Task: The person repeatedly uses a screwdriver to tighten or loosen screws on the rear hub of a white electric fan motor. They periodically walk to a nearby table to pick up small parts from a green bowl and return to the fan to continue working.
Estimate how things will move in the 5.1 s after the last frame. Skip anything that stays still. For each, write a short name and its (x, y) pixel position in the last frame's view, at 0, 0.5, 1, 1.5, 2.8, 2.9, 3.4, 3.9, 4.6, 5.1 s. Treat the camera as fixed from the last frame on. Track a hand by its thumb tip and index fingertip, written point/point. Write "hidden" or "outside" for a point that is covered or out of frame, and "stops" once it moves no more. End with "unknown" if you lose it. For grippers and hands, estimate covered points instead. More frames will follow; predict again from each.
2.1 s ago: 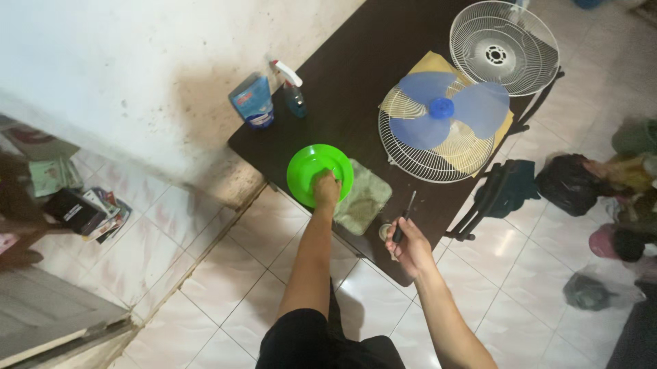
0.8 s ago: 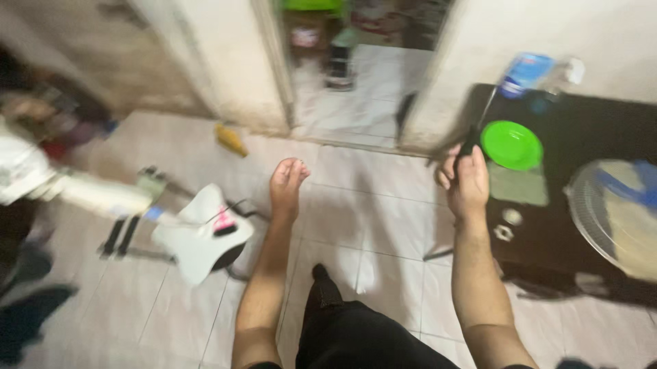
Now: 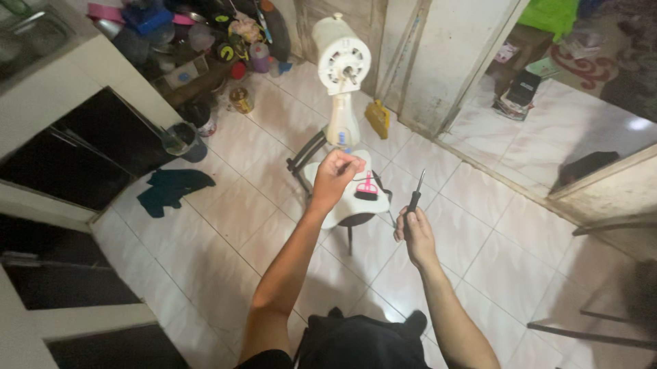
black-handled screwdriver: (416, 196) (397, 172) (409, 112) (416, 107) (394, 124) (392, 120) (405, 114) (411, 123) (344, 73) (343, 71)
small metal screw: (353, 162) hidden hidden hidden (302, 66) (295, 68) hidden hidden hidden hidden
left hand: (358, 162)/(355, 161) (307, 82)/(313, 56) (328, 62)/(327, 52) (331, 61)/(336, 52) (308, 65)/(310, 59) (314, 66)/(312, 55) (317, 58)/(318, 48) (335, 51)/(331, 24) (324, 49)/(326, 23) (325, 48)/(325, 22)
right hand: (412, 213)/(402, 213) (393, 190)/(385, 191) (407, 130)/(399, 132) (415, 123)/(406, 128) (384, 141)/(378, 141) (384, 138)/(377, 138) (398, 134)/(390, 134) (403, 141)/(397, 141) (350, 91)/(354, 78) (348, 88)/(352, 80)

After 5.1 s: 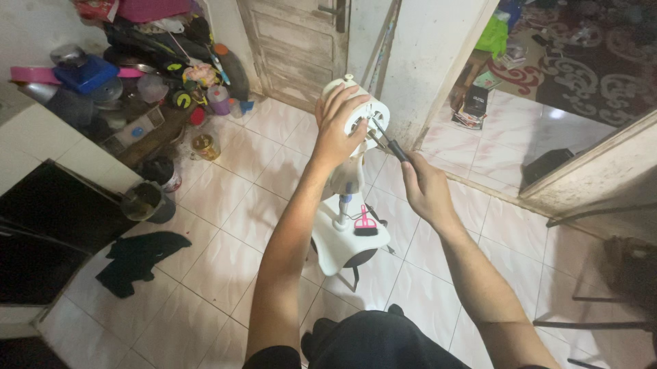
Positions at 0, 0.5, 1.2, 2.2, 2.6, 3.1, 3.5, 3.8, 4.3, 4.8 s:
black-handled screwdriver: (393, 146) (394, 144) (394, 142) (394, 137) (396, 137) (394, 136) (394, 130) (400, 135) (396, 135) (403, 142)
left hand: (365, 123)/(366, 99) (366, 123)/(367, 101) (365, 129)/(369, 99) (364, 128)/(359, 93) (362, 126)/(358, 103) (364, 127)/(360, 100) (364, 128)/(362, 104) (363, 134)/(358, 99) (357, 139)/(341, 86) (358, 138)/(347, 86)
right hand: (404, 164)/(403, 153) (407, 154)/(405, 150) (399, 151)/(405, 153) (406, 154)/(414, 143) (410, 146)/(413, 147) (410, 148)/(413, 132) (400, 153)/(401, 136) (412, 147)/(415, 142) (411, 143)/(411, 138) (424, 142)/(406, 154)

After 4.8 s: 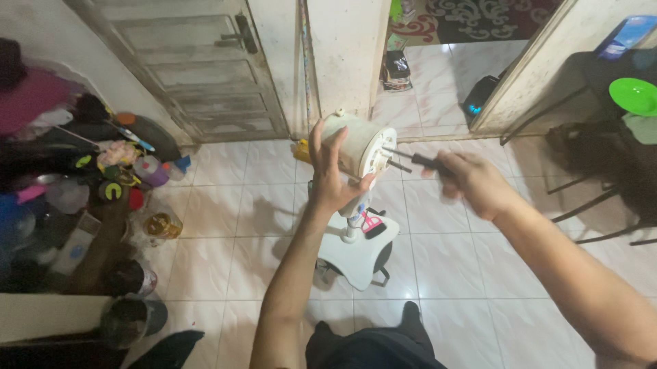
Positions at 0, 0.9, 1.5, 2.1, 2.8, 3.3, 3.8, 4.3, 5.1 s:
left hand: (373, 174)/(342, 129) (374, 177)/(341, 132) (375, 178)/(343, 133) (376, 179)/(343, 134) (378, 177)/(344, 135) (380, 178)/(343, 134) (380, 182)/(344, 137) (380, 177)/(342, 134) (382, 185)/(344, 136)
right hand: (441, 152)/(425, 169) (437, 179)/(443, 168) (435, 183)/(426, 166) (450, 177)/(435, 161) (447, 184)/(416, 169) (430, 163)/(428, 163) (453, 181)/(431, 158) (434, 152)/(431, 175) (429, 161)/(434, 177)

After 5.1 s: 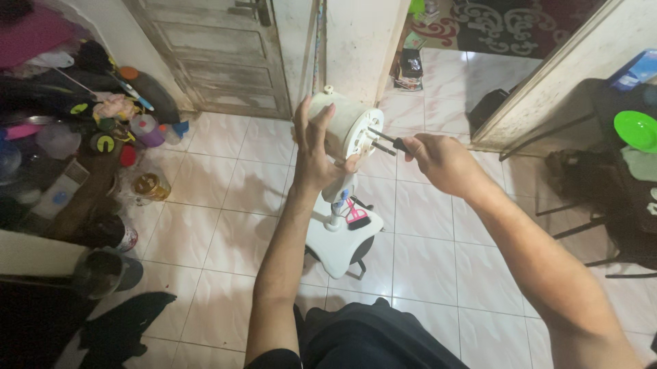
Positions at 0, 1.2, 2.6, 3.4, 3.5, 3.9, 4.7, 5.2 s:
black-handled screwdriver: (398, 144) (403, 136) (400, 142) (403, 144) (401, 146) (397, 142) (411, 168) (412, 172)
left hand: (362, 161)/(329, 106) (361, 155)/(331, 104) (360, 152)/(333, 101) (359, 144)/(346, 94) (359, 144)/(346, 95) (359, 143)/(343, 96) (368, 138)/(360, 109) (374, 134)/(366, 108)
right hand: (409, 142)/(413, 161) (409, 147)/(420, 99) (411, 151)/(410, 148) (408, 160)/(409, 134) (422, 163)/(413, 138) (407, 147)/(406, 161) (420, 175)/(408, 186) (420, 177)/(408, 186)

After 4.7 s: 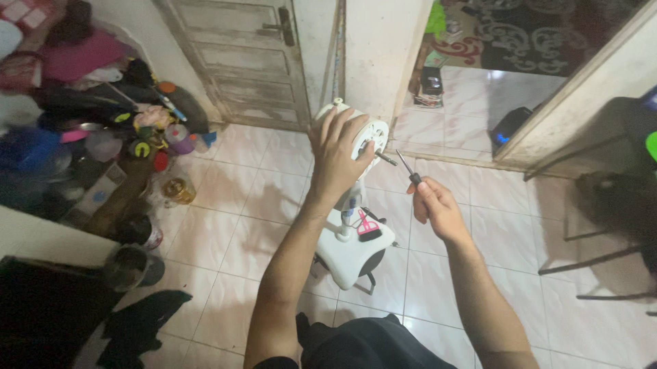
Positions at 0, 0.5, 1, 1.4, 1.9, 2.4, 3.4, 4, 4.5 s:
black-handled screwdriver: (414, 176) (416, 181) (406, 166) (404, 163) (403, 161) (410, 152) (433, 168) (414, 146) (412, 158)
left hand: (371, 146)/(364, 118) (376, 142)/(369, 117) (375, 150)/(373, 122) (376, 147)/(373, 119) (377, 148)/(376, 120) (379, 147)/(377, 119) (371, 150)/(370, 121) (352, 172)/(336, 148) (353, 178)/(338, 157)
right hand: (422, 183)/(411, 194) (423, 186)/(412, 195) (410, 176)/(411, 166) (410, 177)/(412, 161) (419, 177)/(421, 163) (420, 156)/(422, 138) (438, 179)/(437, 188) (414, 155)/(401, 150) (412, 166)/(396, 155)

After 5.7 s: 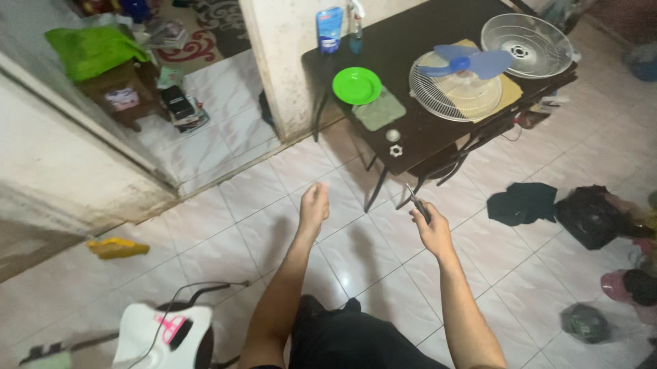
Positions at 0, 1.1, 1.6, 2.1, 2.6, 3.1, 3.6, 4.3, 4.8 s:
black-handled screwdriver: (419, 205) (385, 138) (388, 135) (326, 139) (253, 257) (199, 343) (150, 327) (63, 307) (70, 304)
left hand: (326, 184)/(324, 195) (350, 115)/(347, 109) (346, 77)/(344, 77) (251, 109)/(252, 107) (149, 315)/(145, 312) outside outside outside outside
right hand: (415, 211)/(415, 201) (381, 140)/(380, 144) (383, 137)/(379, 140) (325, 143)/(321, 149) (257, 262)/(257, 266) (204, 350)/(208, 352) (154, 334)/(159, 337) (68, 309)/(78, 314) (78, 305)/(86, 311)

